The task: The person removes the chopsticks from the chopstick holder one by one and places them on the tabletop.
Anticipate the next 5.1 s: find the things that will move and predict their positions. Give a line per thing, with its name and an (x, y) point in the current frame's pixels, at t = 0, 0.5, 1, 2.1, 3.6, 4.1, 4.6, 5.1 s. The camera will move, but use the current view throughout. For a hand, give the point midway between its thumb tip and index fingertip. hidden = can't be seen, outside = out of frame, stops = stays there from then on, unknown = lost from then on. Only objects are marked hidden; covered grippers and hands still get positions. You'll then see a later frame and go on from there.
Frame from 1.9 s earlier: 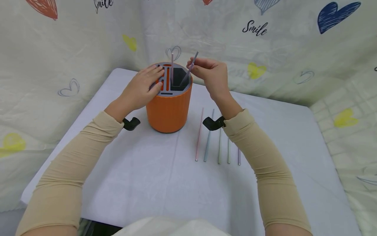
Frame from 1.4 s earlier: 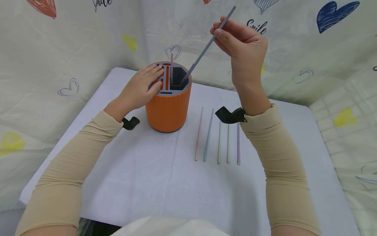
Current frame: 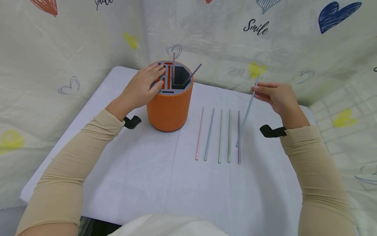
light blue chopstick: (248, 111) (254, 126) (252, 134) (249, 140) stops
purple chopstick: (193, 74) (193, 74) (193, 74) (193, 74) (194, 74) (199, 62) (230, 39) (251, 70)
right hand: (261, 86) (264, 103) (259, 113) (240, 99) (197, 72) (207, 53) (256, 14) (272, 44)

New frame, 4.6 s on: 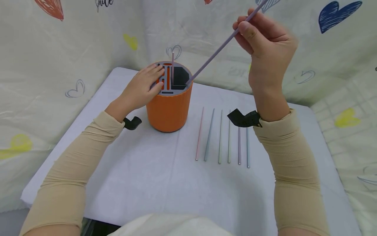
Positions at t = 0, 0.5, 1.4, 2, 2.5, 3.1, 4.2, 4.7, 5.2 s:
purple chopstick: (226, 43) (248, 72) (262, 122) (266, 130) (260, 138) hidden (261, 129) (261, 129) hidden
pink chopstick: (173, 69) (173, 69) (173, 69) (173, 69) (173, 69) (173, 69) (173, 69) (174, 68) (202, 42)
right hand: (251, 17) (269, 45) (272, 99) (274, 110) (266, 119) unknown

